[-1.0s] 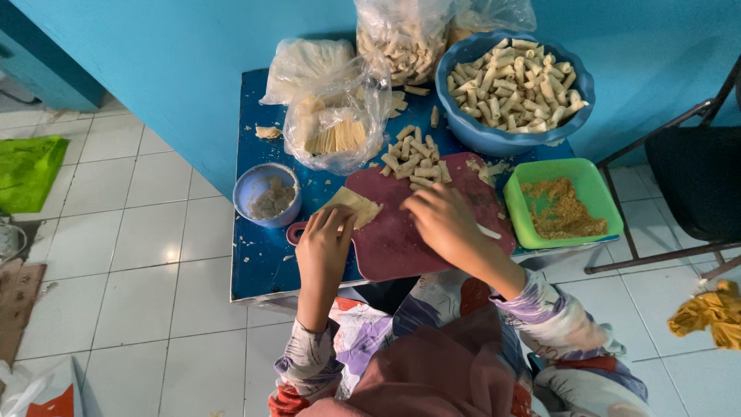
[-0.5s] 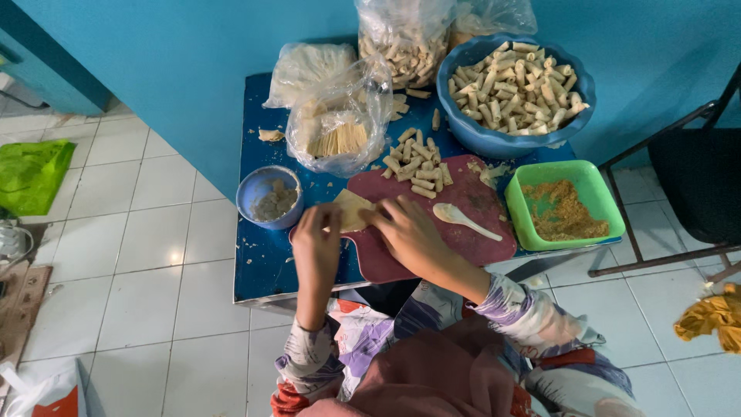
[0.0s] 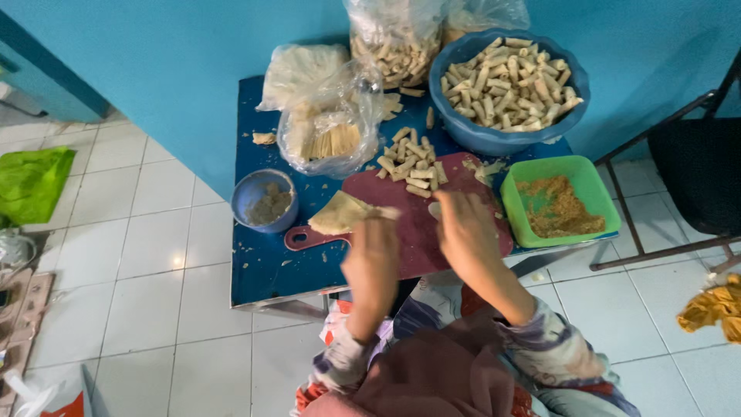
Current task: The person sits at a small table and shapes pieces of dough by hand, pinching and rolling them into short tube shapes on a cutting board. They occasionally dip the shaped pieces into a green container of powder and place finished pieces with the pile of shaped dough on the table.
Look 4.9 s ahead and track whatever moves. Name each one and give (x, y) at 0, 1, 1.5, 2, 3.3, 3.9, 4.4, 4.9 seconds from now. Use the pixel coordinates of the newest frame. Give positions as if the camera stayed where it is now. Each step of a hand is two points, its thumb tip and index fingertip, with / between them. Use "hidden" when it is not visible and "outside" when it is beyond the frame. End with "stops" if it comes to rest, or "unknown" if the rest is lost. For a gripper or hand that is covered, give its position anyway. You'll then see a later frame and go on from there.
thin dough wrapper: (377, 214) (416, 236) (416, 238) (416, 238) (416, 240) (405, 237) (417, 238) (416, 237)
white plastic spoon: (438, 211) (418, 210) (455, 210) (459, 214) stops
left hand: (388, 229)/(388, 223) (415, 260)/(416, 242) (414, 264)/(416, 245) (395, 250)/(379, 242) (409, 253)/(390, 236) (410, 250)/(387, 234) (403, 246)/(394, 237) (411, 250)/(411, 245)
right hand: (445, 225)/(439, 198) (433, 226)/(426, 214) (470, 234)/(460, 220) (534, 205)/(537, 190) (439, 231)/(442, 229) (418, 248)/(419, 237) (437, 242)/(440, 234) (434, 237)/(439, 230)

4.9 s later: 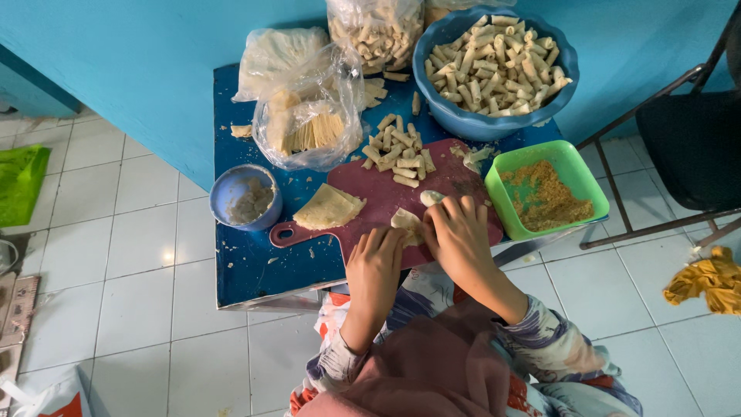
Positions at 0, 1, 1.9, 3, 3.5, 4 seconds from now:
thin dough wrapper: (406, 226) (401, 226) (398, 221) (398, 217) (397, 212) hidden
left hand: (402, 239)/(402, 234) (396, 252)/(395, 242) (394, 235)/(392, 228) (397, 228)/(391, 207) (391, 229)/(390, 213) (386, 223)/(387, 192)
right hand: (425, 225)/(429, 218) (418, 250)/(409, 234) (413, 235)/(406, 223) (413, 236)/(405, 219) (415, 223)/(409, 207) (410, 225)/(400, 198)

